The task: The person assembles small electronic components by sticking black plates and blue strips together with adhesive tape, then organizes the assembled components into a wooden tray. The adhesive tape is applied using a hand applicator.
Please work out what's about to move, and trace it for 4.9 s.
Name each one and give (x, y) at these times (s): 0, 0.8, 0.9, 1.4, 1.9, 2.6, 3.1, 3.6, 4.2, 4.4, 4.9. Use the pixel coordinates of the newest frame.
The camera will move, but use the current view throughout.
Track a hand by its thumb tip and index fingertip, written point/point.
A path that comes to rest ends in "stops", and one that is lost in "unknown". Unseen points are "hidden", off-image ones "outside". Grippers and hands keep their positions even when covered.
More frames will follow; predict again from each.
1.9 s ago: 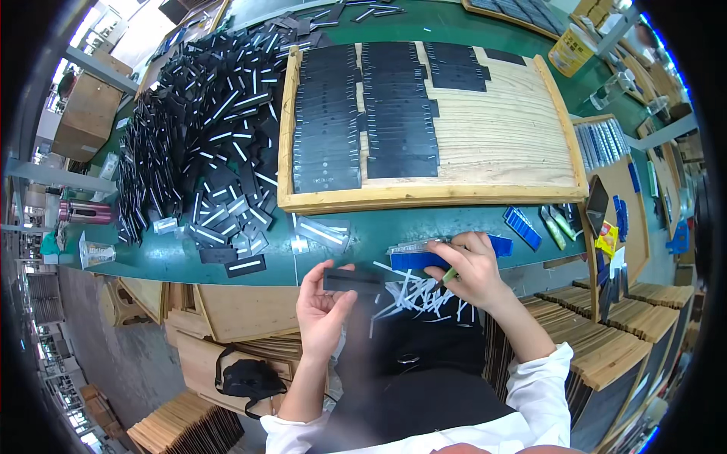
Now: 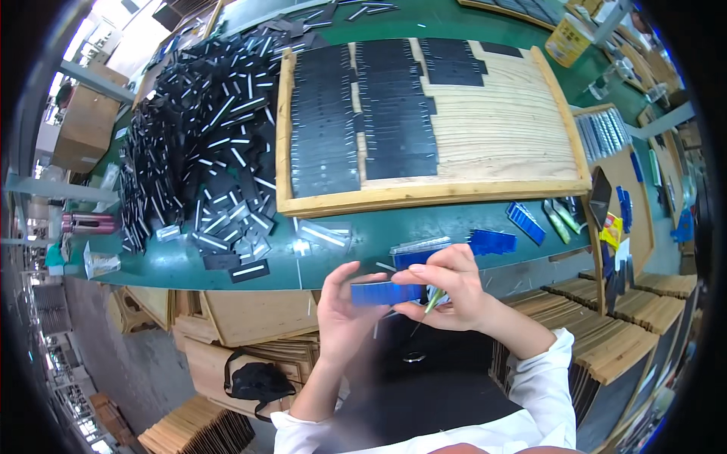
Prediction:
black rectangular plate: (389, 289) (391, 288) (391, 287) (390, 286) hidden hidden hidden (387, 283) (394, 263) (390, 264) (371, 266)
blue solar cell strip: (386, 294) (391, 294) (393, 294) (392, 292) (391, 298) (387, 298) (390, 299) (386, 290) (395, 272) (409, 269) hidden
green-handled blade tool: (433, 302) (440, 302) (441, 302) (442, 297) (453, 267) (467, 269) (461, 268) (463, 275) (468, 246) (469, 239) (458, 268)
left hand: (390, 307)/(359, 261) (391, 306)/(360, 261) (393, 306)/(362, 261) (392, 309)/(359, 262) (392, 315)/(359, 272) (385, 316)/(357, 285) (388, 316)/(356, 282) (355, 287)/(348, 273) (401, 285)/(379, 238) (394, 281)/(390, 233) (399, 282)/(374, 244)
right hand: (406, 302)/(418, 265) (408, 304)/(421, 269) (408, 304)/(423, 269) (410, 304)/(423, 260) (420, 278)/(414, 238) (432, 280)/(419, 259) (422, 286)/(435, 272) (418, 289)/(421, 283) (427, 262)/(426, 264) (428, 255)/(427, 258) (418, 277)/(420, 258)

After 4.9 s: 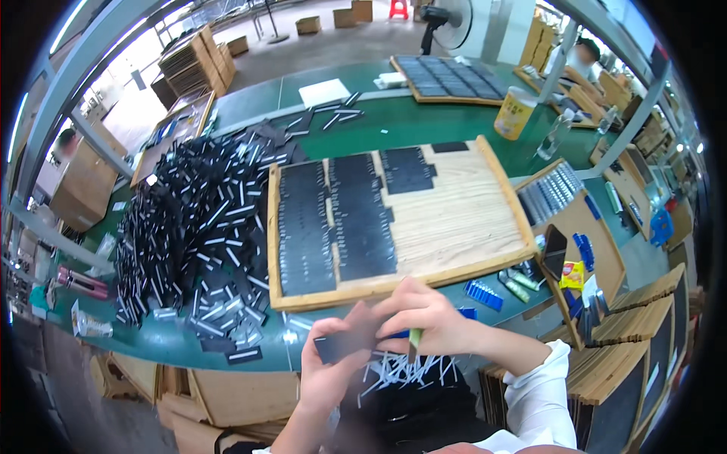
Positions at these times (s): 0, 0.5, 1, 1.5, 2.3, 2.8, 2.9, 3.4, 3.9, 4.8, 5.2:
black rectangular plate: (345, 343) (355, 310) (414, 188) (409, 194) stops
black rectangular plate: (243, 355) (243, 355) (243, 355) (243, 355) (324, 385) (337, 366) (336, 364) (350, 361) (366, 360) stops
blue solar cell strip: hidden hidden (395, 336) (395, 336) (395, 336) (395, 336) (395, 336) (396, 335) (375, 355) (377, 366) (371, 366)
green-handled blade tool: (415, 338) (414, 322) (446, 196) (423, 255) (365, 369) (386, 386) (393, 387) (425, 344) (423, 378) (418, 366) (413, 367)
white tape backing strip: (243, 355) (243, 355) (243, 355) (243, 355) (320, 384) (350, 399) (369, 395) hidden hidden hidden hidden
left hand: (369, 354)/(347, 327) (378, 337)/(381, 312) (285, 349)/(285, 337) (287, 355)/(268, 333) (346, 382)/(313, 367) (342, 377)/(325, 353) (336, 374)/(317, 345) (346, 374)/(333, 351) (370, 378)/(342, 346) (372, 381)/(347, 350) (370, 384)/(343, 349)
right hand: (384, 349)/(382, 334) (397, 312)/(399, 307) (437, 194)/(439, 189) (475, 225)/(473, 198) (360, 379)/(347, 349) (372, 402)/(363, 360) (384, 391)/(379, 368) (411, 345)/(404, 322) (411, 363)/(406, 360) (398, 373)/(396, 348) (393, 372)/(389, 346)

